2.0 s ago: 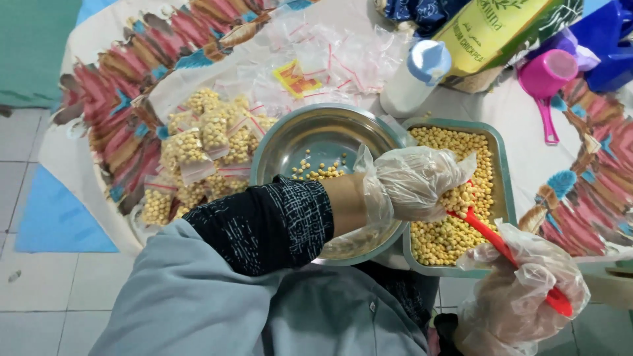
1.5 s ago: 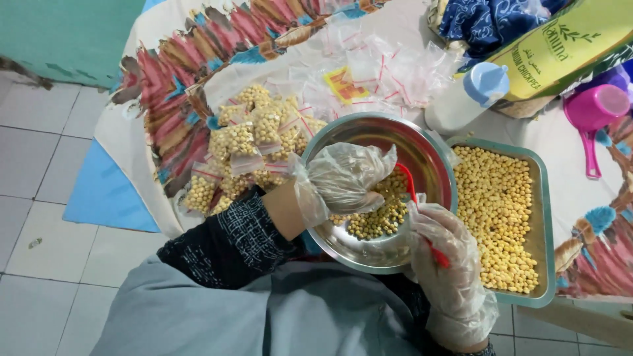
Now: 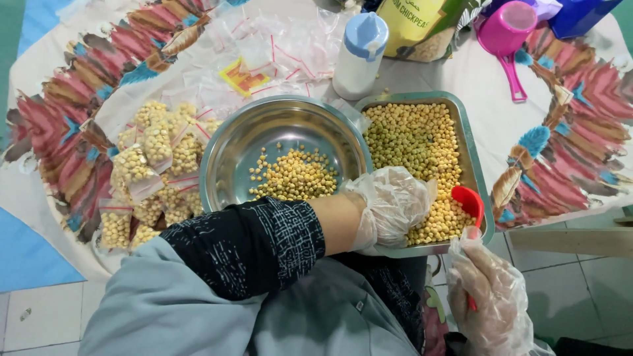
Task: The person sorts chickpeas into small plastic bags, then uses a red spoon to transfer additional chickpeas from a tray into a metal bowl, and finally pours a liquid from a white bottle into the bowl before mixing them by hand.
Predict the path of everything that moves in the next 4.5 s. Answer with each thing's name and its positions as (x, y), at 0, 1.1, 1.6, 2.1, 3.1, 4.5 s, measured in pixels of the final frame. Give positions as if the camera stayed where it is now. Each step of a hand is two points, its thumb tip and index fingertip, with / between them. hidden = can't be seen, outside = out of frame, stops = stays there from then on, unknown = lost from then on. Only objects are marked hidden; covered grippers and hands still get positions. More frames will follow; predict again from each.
red plastic spoon: (475, 232) (465, 233) (467, 233) (363, 211) (438, 227) (460, 197)
left hand: (403, 230)/(416, 197) (416, 214)/(442, 150) (421, 204)/(446, 146) (333, 192)/(341, 130) (308, 221)/(319, 166) (393, 192)/(418, 137)
right hand: (452, 269)/(454, 261) (500, 256)/(490, 261) (511, 254)/(496, 267) (382, 235)/(380, 235) (461, 269)/(455, 262) (447, 228)/(444, 222)

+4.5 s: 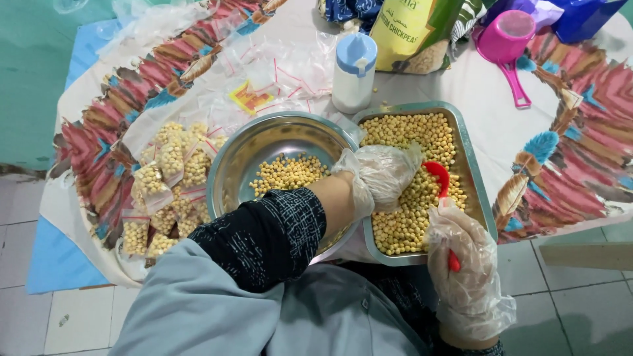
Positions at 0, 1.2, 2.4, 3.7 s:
red plastic spoon: (444, 203) (452, 233) (266, 247) (362, 208)
portion of loose chickpeas: (289, 175) (289, 175) (300, 218) (252, 209)
left hand: (389, 201)/(411, 147) (408, 215)/(437, 150) (285, 221)/(282, 161) (226, 213)/(214, 169)
right hand: (433, 234)/(430, 228) (488, 240)/(470, 235) (320, 263)/(318, 248) (381, 255)/(394, 225)

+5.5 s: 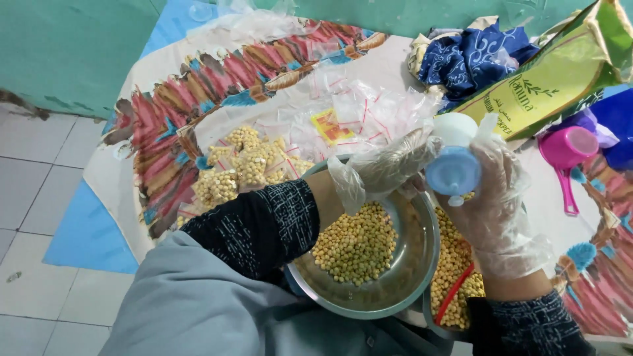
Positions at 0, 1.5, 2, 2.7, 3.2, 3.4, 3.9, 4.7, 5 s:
white bottle with blue cap: (454, 154) (430, 308) (380, 288) (415, 303) (390, 281) (371, 252) (423, 271) (394, 283) (408, 297)
left hand: (435, 151)/(438, 146) (377, 298)/(391, 234) (340, 295)/(355, 235) (373, 304)/(393, 250) (365, 285)/(375, 228) (354, 273)/(357, 214) (379, 284)/(399, 221) (362, 298)/(380, 235) (373, 310)/(395, 244)
right hand: (432, 173)/(476, 143) (397, 304)/(468, 252) (370, 296)/(440, 244) (379, 283)/(424, 243) (350, 285)/(391, 239) (339, 260)/(381, 209) (394, 284)/(460, 227) (373, 288)/(410, 237) (386, 301)/(427, 252)

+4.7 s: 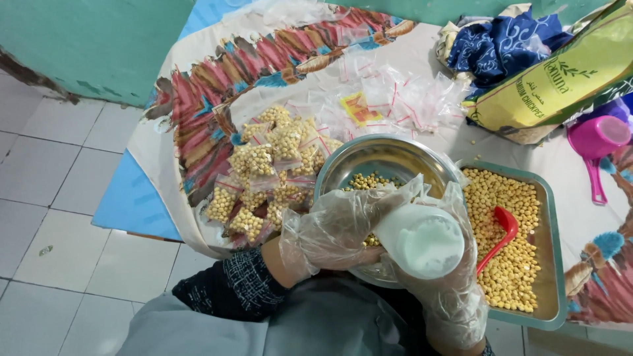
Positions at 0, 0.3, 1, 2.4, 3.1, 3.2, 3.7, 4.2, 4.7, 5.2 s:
white bottle with blue cap: (420, 238) (434, 251) (442, 253) (438, 254) (437, 265) (436, 265) (393, 253) (399, 253) (444, 237) (543, 114)
left hand: (388, 257)/(405, 199) (399, 267)/(418, 207) (403, 266)/(423, 202) (406, 270)/(428, 202) (401, 254)/(411, 214) (393, 255)/(409, 217) (394, 252)/(400, 188) (390, 261)/(414, 207) (426, 278)/(452, 201) (388, 186)/(406, 144)
right hand: (397, 250)/(432, 202) (409, 263)/(448, 215) (402, 262)/(445, 214) (398, 253)/(449, 218) (429, 239)/(473, 230) (426, 253)/(473, 251) (401, 265)/(400, 262) (420, 269)/(446, 214) (434, 260)/(464, 196) (536, 125)/(604, 79)

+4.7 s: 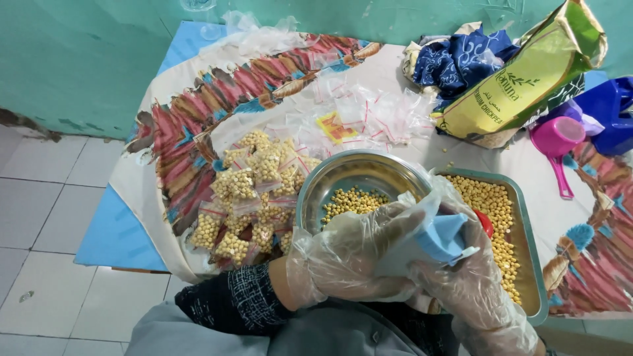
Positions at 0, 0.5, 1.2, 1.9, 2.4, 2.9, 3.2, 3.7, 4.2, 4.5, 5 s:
white bottle with blue cap: (420, 245) (502, 124) (439, 110) (436, 118) (440, 117) (442, 130) (444, 120) (434, 136) stops
portion of loose chickpeas: (354, 205) (354, 205) (354, 205) (354, 205) (354, 205) (354, 205) (354, 205) (353, 237) (357, 235) (364, 210) (386, 188)
left hand: (403, 287)/(421, 212) (364, 200)/(378, 159) (342, 176)/(351, 147) (353, 182)/(365, 150) (436, 141)/(439, 103) (430, 123)/(445, 109) (433, 134)/(445, 119) (330, 256)/(352, 187) (343, 255)/(366, 213) (376, 244)/(390, 186) (382, 198)/(399, 159)
right hand: (414, 269)/(438, 205) (499, 134)/(550, 91) (435, 116)/(464, 82) (433, 126)/(458, 88) (431, 129)/(454, 91) (454, 95)/(448, 100) (440, 140)/(470, 106) (367, 272)/(360, 202) (349, 245)/(356, 210) (363, 229)/(363, 182) (396, 195)/(393, 163)

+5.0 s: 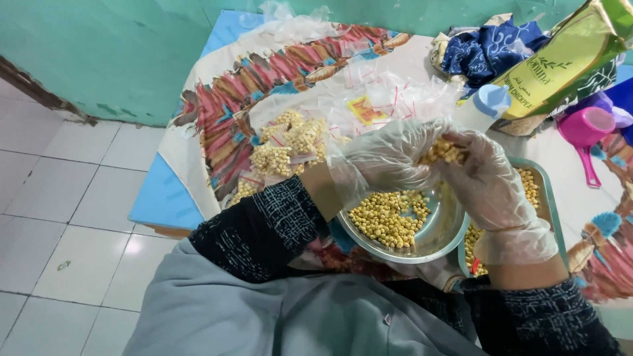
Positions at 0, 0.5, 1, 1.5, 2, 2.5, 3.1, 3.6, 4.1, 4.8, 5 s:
portion of loose chickpeas: (442, 153) (396, 210) (392, 209) (429, 156) (393, 210) (392, 216) (406, 195) (434, 168) (401, 209) (385, 199) (393, 200)
left hand: (432, 169)/(450, 134) (389, 222)/(385, 181) (393, 222)/(404, 174) (427, 171)/(447, 131) (376, 232)/(392, 171) (366, 238)/(399, 205) (410, 211)/(418, 174) (416, 187)/(430, 150) (406, 188)/(419, 164) (375, 225)/(363, 218) (381, 217)/(385, 184)
right hand: (441, 170)/(440, 141) (394, 206)/(416, 170) (383, 203)/(387, 184) (424, 165)/(420, 147) (412, 243)/(407, 209) (377, 241)/(392, 204) (387, 196)/(398, 171) (433, 184)/(443, 150) (423, 196)/(418, 170) (388, 242)/(386, 229) (397, 206)/(399, 188)

